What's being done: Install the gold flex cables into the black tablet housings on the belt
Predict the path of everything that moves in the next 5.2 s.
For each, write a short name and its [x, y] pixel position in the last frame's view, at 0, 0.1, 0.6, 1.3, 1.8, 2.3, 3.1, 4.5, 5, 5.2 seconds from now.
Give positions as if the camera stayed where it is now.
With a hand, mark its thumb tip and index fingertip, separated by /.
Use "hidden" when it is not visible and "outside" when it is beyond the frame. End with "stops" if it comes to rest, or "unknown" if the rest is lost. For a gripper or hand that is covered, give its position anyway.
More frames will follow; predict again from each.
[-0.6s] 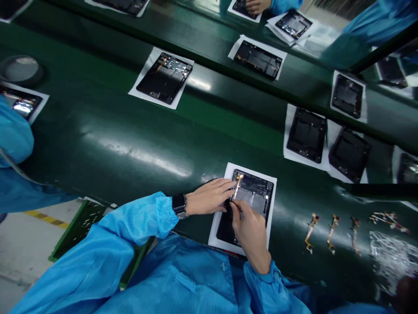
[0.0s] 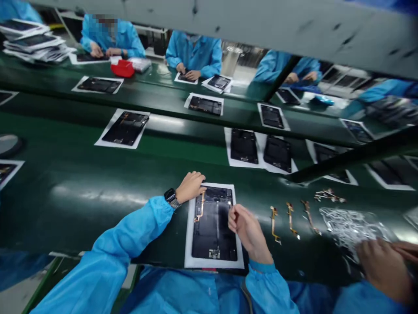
black tablet housing on white sheet: [214, 223] [216, 224] [191, 148] [157, 126] stops
black tablet housing on white sheet: [244, 146] [244, 146] [244, 146] [239, 142] [236, 151] [224, 215] [221, 213] stops
gold flex cable: [274, 224] [274, 224] [271, 223] [265, 204] [277, 211] [249, 201] [211, 188] stops
left hand: [205, 188]/[204, 183] [206, 186]/[205, 185] [191, 129]/[188, 127] [235, 164]/[235, 159] [232, 170]/[237, 167] [224, 247]/[223, 242] [207, 200]/[206, 202] [210, 203]/[212, 202] stops
right hand: [238, 206]/[234, 214] [249, 207]/[248, 213] [278, 206]/[277, 210] [283, 203]/[279, 205] [296, 210]/[290, 208] unknown

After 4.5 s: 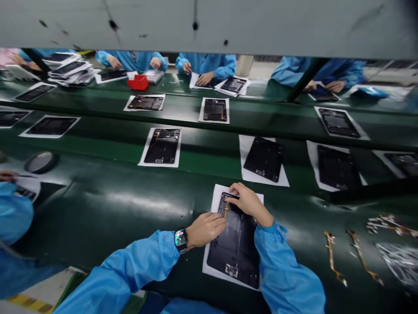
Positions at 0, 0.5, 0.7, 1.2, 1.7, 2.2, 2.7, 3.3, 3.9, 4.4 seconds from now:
left hand: [223, 227]/[225, 225] [223, 225]/[227, 224] [224, 225]/[227, 224] [223, 226]/[227, 224] [224, 225]/[227, 225] [225, 228]/[226, 226] [222, 233]/[227, 224] [214, 244]/[219, 221] stops
right hand: [228, 199]/[230, 194] [228, 199]/[231, 193] [229, 198]/[231, 193] [228, 198]/[232, 192] [228, 197]/[232, 192] [230, 196]/[232, 192] [245, 216]/[244, 217] [223, 225]/[221, 225] [224, 227]/[220, 225] [223, 228]/[218, 226]

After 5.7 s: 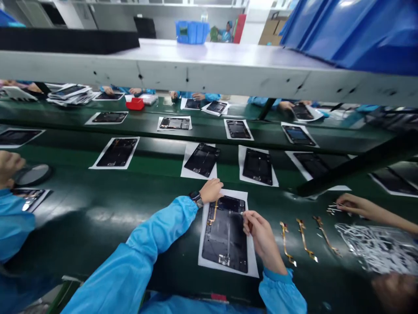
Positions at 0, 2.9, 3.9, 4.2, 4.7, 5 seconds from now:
black tablet housing on white sheet: [227, 233] [235, 162] stops
black tablet housing on white sheet: [202, 160] [218, 227] [215, 229] stops
gold flex cable: [286, 243] [271, 217] [285, 229] [286, 229] [280, 235] [278, 234]
left hand: [222, 195]/[222, 188] [206, 218]/[204, 216] [279, 222]/[292, 219] [286, 222]/[297, 221] [302, 227]/[301, 221] [296, 227]/[299, 221]
right hand: [247, 213]/[244, 215] [290, 222]/[291, 228] [281, 229]/[281, 235] [330, 236]/[327, 243] [285, 239]/[283, 241] [279, 237]/[275, 240]

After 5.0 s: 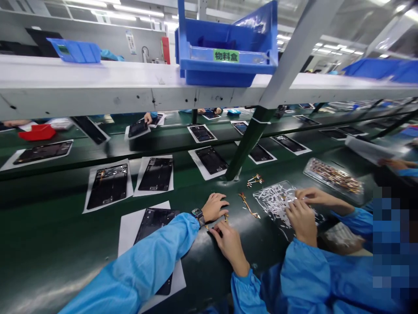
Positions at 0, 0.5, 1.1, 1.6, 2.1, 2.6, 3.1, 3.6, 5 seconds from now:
gold flex cable: [214, 226] [204, 237] [168, 238] [147, 224] [148, 225] [148, 223] [149, 222] [150, 223] [144, 227]
left hand: [228, 211]/[229, 205] [225, 200]/[226, 203] [161, 249]/[167, 235] [140, 238]/[144, 233] [139, 238]/[146, 235] [140, 239]/[146, 235] [141, 241]/[147, 238] [142, 243]/[148, 239] [138, 254]/[145, 240]
right hand: [212, 229]/[211, 233] [215, 239]/[216, 243] [171, 225]/[171, 225] [151, 213]/[150, 214] [152, 214]/[155, 208] [151, 216]/[153, 209] [153, 215]/[154, 209] [153, 214]/[155, 208] [154, 237]/[157, 237]

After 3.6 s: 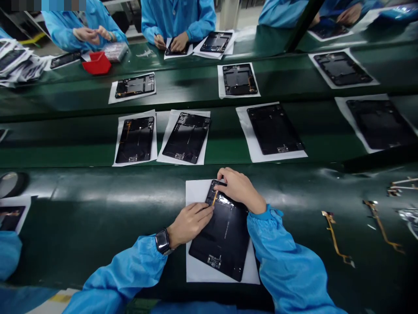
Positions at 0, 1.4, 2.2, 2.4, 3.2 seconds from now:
left hand: [208, 219]/[214, 215] [205, 230]/[213, 219] [199, 234]/[201, 218] stops
right hand: [216, 187]/[220, 181] [229, 225]/[231, 225] [206, 219]/[204, 218] [209, 220]/[204, 217] [205, 217]/[205, 217]

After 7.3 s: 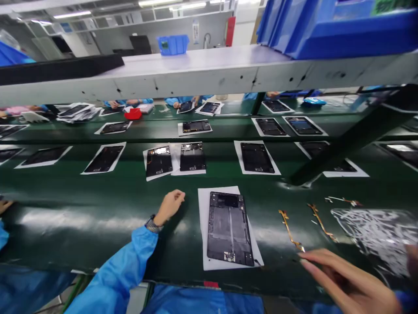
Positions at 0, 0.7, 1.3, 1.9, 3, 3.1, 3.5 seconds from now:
gold flex cable: [278, 261] [216, 204] [216, 206] [216, 206] [217, 206] [218, 206] [217, 203]
left hand: [190, 198]/[189, 203] [212, 215]/[215, 213] [213, 218]/[217, 214] [215, 219]/[218, 217] [216, 221]/[220, 220] [216, 221]/[219, 220] [217, 227]/[220, 218]
right hand: [294, 267]/[290, 255] [217, 196]/[216, 198] [215, 198]/[218, 192] [216, 196]/[218, 191] [217, 198]/[220, 191] [217, 198]/[220, 191] [229, 198]/[223, 199]

